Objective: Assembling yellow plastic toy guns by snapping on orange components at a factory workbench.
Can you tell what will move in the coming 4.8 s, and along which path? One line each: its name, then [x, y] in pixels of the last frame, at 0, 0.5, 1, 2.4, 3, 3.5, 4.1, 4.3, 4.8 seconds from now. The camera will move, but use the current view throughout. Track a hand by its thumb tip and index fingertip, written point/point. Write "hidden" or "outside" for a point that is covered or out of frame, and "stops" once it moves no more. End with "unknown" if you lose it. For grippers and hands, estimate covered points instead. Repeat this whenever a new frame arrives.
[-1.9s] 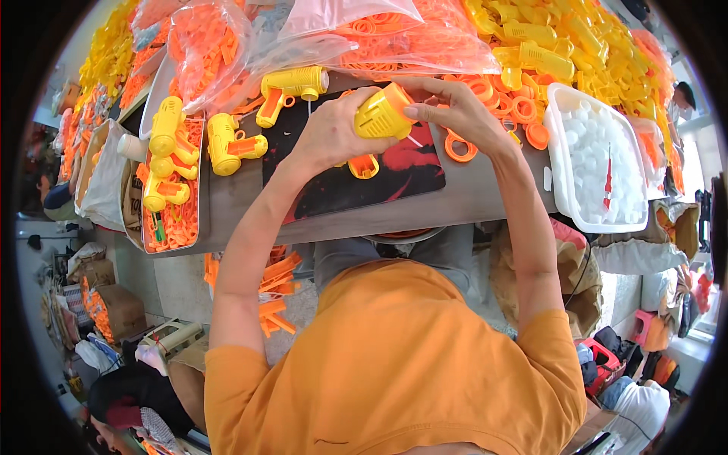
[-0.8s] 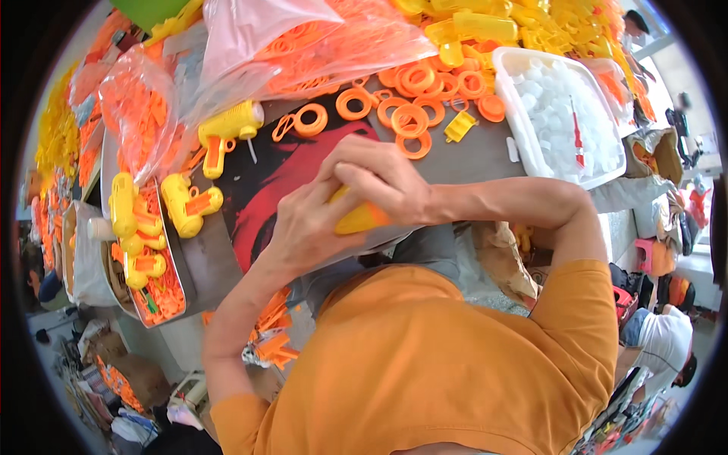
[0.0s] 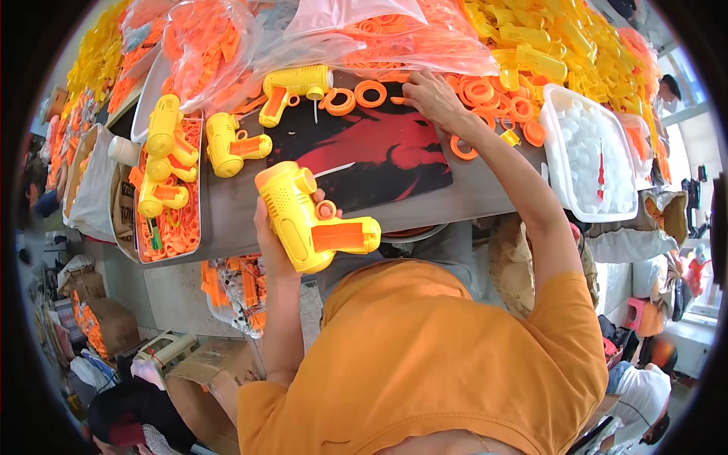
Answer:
yellow toy gun: [303, 222] [339, 135] [352, 137] [363, 156] [368, 168] [367, 162] [395, 155] [395, 153] [411, 179]
orange dome cap: hidden hidden hidden hidden [489, 51] [409, 109] [408, 115] stops
orange dome cap: hidden hidden hidden hidden [492, 52] [463, 82] [413, 136] hidden hidden
left hand: [258, 196]/[304, 170] [322, 118]/[317, 102] [363, 141]/[317, 106] [375, 171]/[345, 130] [378, 187]/[350, 145] [378, 188]/[353, 142] [405, 178]/[384, 133] [406, 177]/[390, 125] [415, 197]/[416, 149]
right hand: [412, 100]/[408, 92] [364, 163]/[366, 152] [373, 167]/[378, 131] [496, 55]/[489, 49] [499, 54]/[494, 60] [419, 128]/[419, 112] [425, 107]/[412, 113] [415, 121]/[406, 121] [400, 138]/[389, 147]

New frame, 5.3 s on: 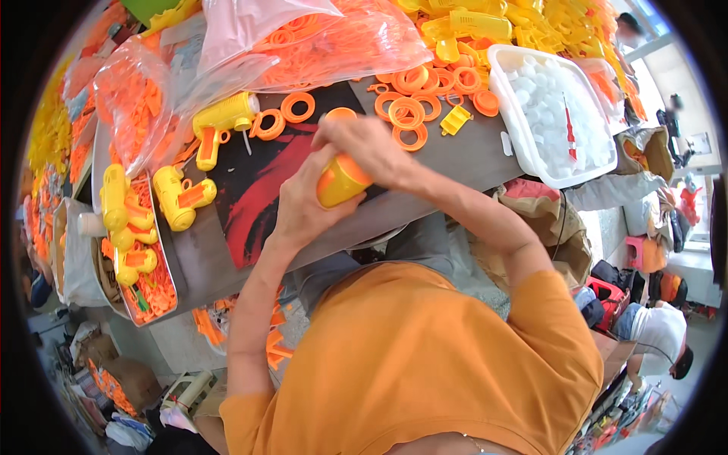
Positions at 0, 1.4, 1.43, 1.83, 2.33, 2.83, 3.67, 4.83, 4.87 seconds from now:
yellow toy gun: [341, 180] [333, 210] [333, 210] [319, 215] [286, 238] [274, 268] [291, 255] [306, 196] [305, 196]
orange dome cap: hidden [318, 176] [317, 177] [315, 201] [313, 259] [298, 296] [309, 293] hidden hidden
left hand: [355, 200]/[335, 152] [338, 210]/[300, 160] [340, 211]/[302, 162] [337, 230]/[290, 180] [253, 213]/[246, 197] [244, 250]/[246, 232] [266, 238]/[261, 210] [330, 189]/[278, 139] [328, 189]/[277, 140]
right hand: [332, 132]/[334, 135] [379, 157]/[326, 154] [372, 143]/[319, 149] [338, 144]/[314, 173] [321, 196]/[326, 190] [321, 81]/[325, 75] [459, 81]/[458, 78] [373, 172]/[365, 137] [374, 172]/[364, 138]

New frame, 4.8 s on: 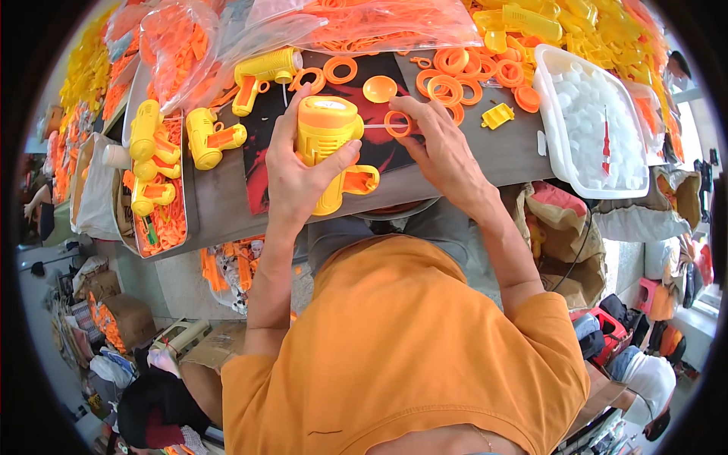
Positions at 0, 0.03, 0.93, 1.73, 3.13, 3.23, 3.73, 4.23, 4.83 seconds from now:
yellow toy gun: [330, 148] [329, 149] [354, 143] [337, 138] [345, 130] [340, 134] [346, 141] [352, 133] [353, 133]
left hand: [354, 145]/[312, 91] [352, 144]/[311, 92] [379, 140]/[315, 82] [367, 137]/[332, 68] [341, 121]/[326, 96] [336, 141]/[326, 111] [335, 130]/[334, 111] [327, 130]/[330, 117] [323, 131]/[326, 118]
right hand: [401, 139]/[397, 102] [402, 139]/[397, 102] [370, 143]/[381, 128] [365, 97]/[337, 101] [357, 88]/[353, 77] [352, 100]/[348, 93] [337, 121]/[342, 118] [485, 89]/[485, 84] [501, 111]/[506, 95]

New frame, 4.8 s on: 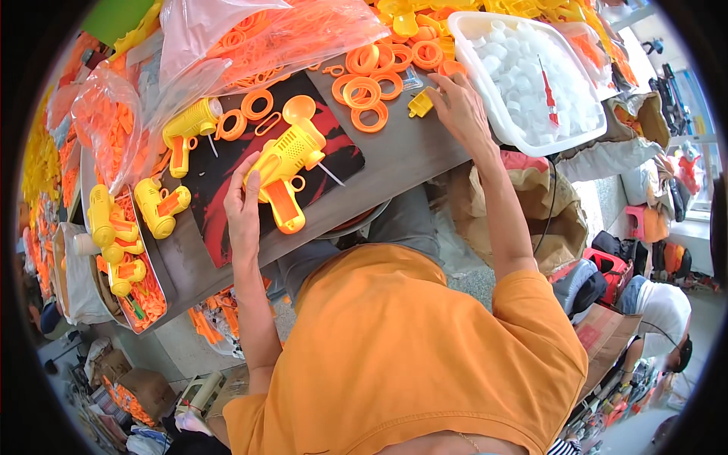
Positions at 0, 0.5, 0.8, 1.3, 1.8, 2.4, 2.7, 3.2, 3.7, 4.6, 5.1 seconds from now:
blue oval label: hidden hidden hidden hidden hidden hidden [419, 121] [418, 111] [294, 144] [279, 160] [280, 160]
blue oval label: hidden hidden [411, 126] [420, 133] [424, 135] [417, 134] [414, 123] [391, 146] stops
small yellow cover plate: [421, 104] [440, 82] [442, 96] stops
right hand: [430, 94]/[432, 76] [437, 97]/[420, 78] [441, 133]/[424, 120] [433, 132]/[434, 120] [465, 189]/[468, 185] [430, 133]/[439, 124] [431, 124]/[433, 121] [432, 113]/[431, 112] [305, 130]/[307, 125] [298, 168]/[277, 170] [314, 160]/[280, 163]

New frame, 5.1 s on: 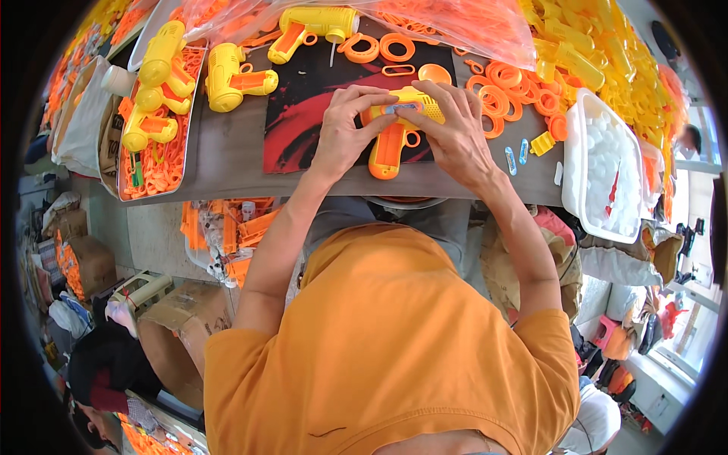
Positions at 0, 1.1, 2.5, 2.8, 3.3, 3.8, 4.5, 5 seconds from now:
yellow toy gun: [397, 116] [396, 117] [401, 118] [400, 119] [400, 119] [399, 119] [369, 110] [382, 109]
left hand: [396, 121]/[394, 98] [394, 122]/[392, 100] [393, 123]/[399, 110] [394, 123]/[397, 112] [392, 124]/[401, 111] [388, 125]/[397, 114] [360, 137]/[359, 79] [361, 83]/[369, 76]
right hand: [429, 128]/[402, 111] [424, 129]/[403, 106] [414, 97]/[416, 81] [411, 102]/[411, 86] [413, 102]/[408, 89] [409, 107]/[405, 87] [404, 69]/[408, 59] [409, 82]/[408, 75]

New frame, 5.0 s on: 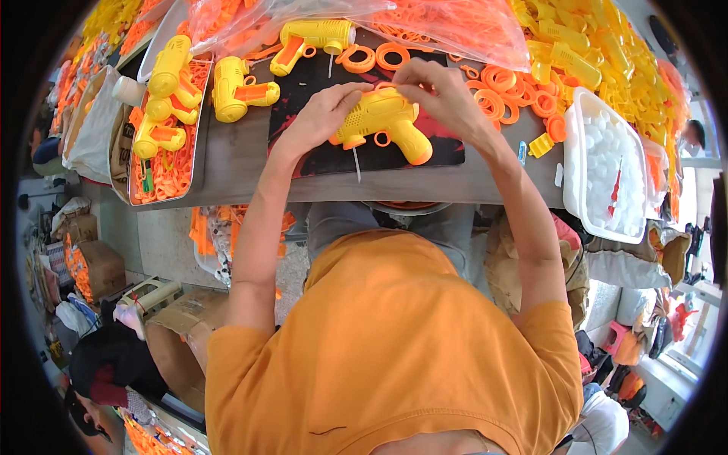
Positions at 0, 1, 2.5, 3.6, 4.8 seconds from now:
yellow toy gun: [380, 117] [369, 126] [374, 118] [383, 115] [400, 118]
orange oval frame: [387, 86] hidden [373, 106] hidden hidden
blue oval label: [509, 162] [509, 162] [509, 162] [458, 135] [400, 103]
left hand: [358, 93]/[367, 86] [373, 106]/[370, 98] [366, 109]/[364, 96] [456, 125]/[456, 110] [386, 113]/[383, 99]
right hand: [404, 91]/[403, 83] [383, 98]/[382, 104] [435, 122]/[436, 105] [471, 149]/[476, 141] [416, 98]/[427, 102]

